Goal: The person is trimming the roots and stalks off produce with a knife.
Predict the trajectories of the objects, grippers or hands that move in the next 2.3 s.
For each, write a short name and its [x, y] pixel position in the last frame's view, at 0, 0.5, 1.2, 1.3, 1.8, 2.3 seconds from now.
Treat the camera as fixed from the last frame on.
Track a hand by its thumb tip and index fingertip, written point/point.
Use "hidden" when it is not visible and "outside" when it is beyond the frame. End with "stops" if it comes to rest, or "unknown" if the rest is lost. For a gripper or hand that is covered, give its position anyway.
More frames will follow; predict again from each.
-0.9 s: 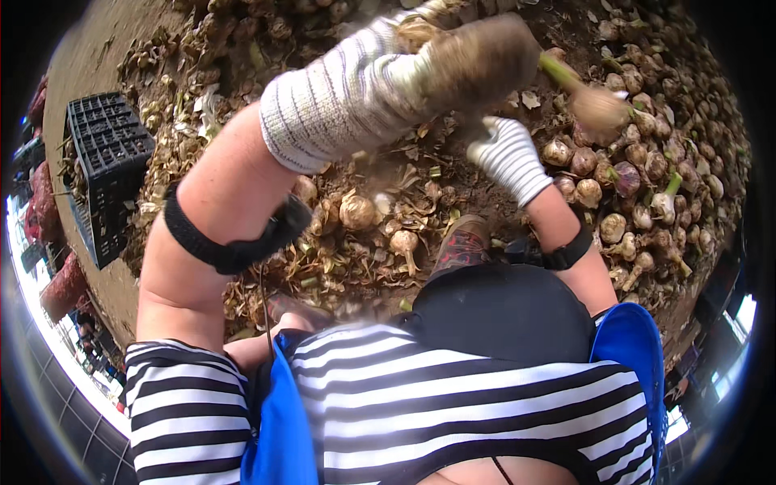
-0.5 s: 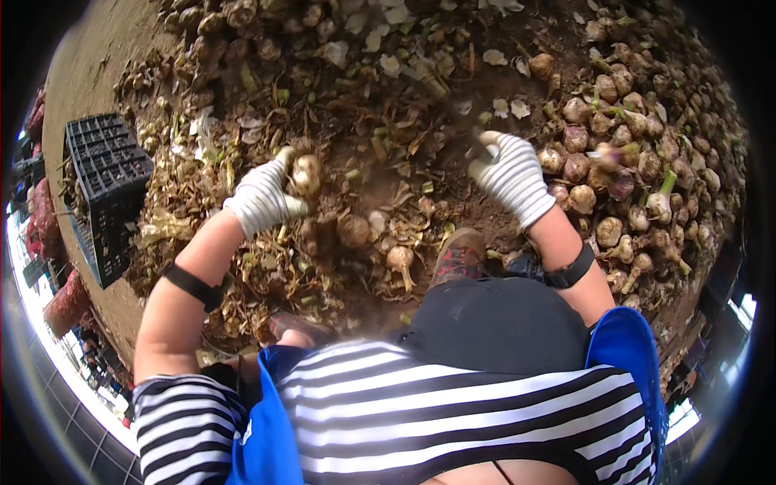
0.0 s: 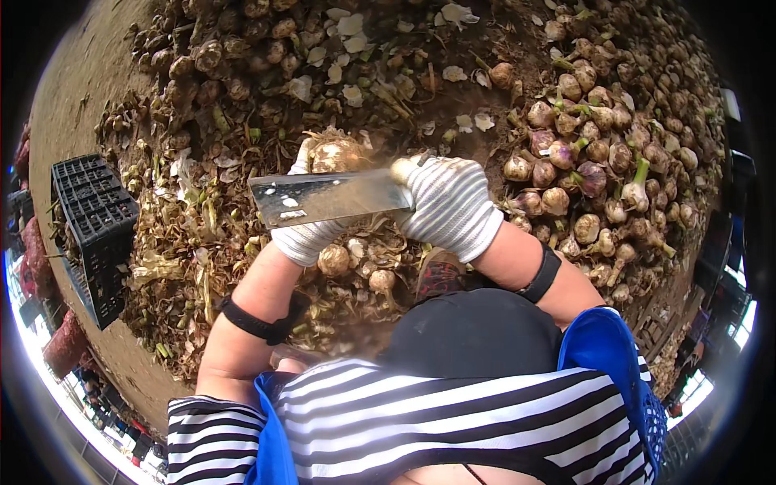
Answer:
broad-bladed knife: [333, 196] [417, 120] [443, 180] [445, 158] [454, 135] [440, 124]
pale garlic bulb with dirty husk: [337, 155] [309, 133] [308, 147] [430, 156] hidden hidden
left hand: [370, 195]/[363, 163] [279, 103]/[323, 104] [356, 149]/[358, 126] [407, 134]/[416, 94] [296, 211]/[305, 177] [304, 290]/[311, 280]
right hand: [407, 193]/[405, 179] [446, 175]/[445, 172] [466, 206]/[465, 197] [457, 190]/[457, 179] [462, 178]/[464, 168] [451, 173]/[449, 167]

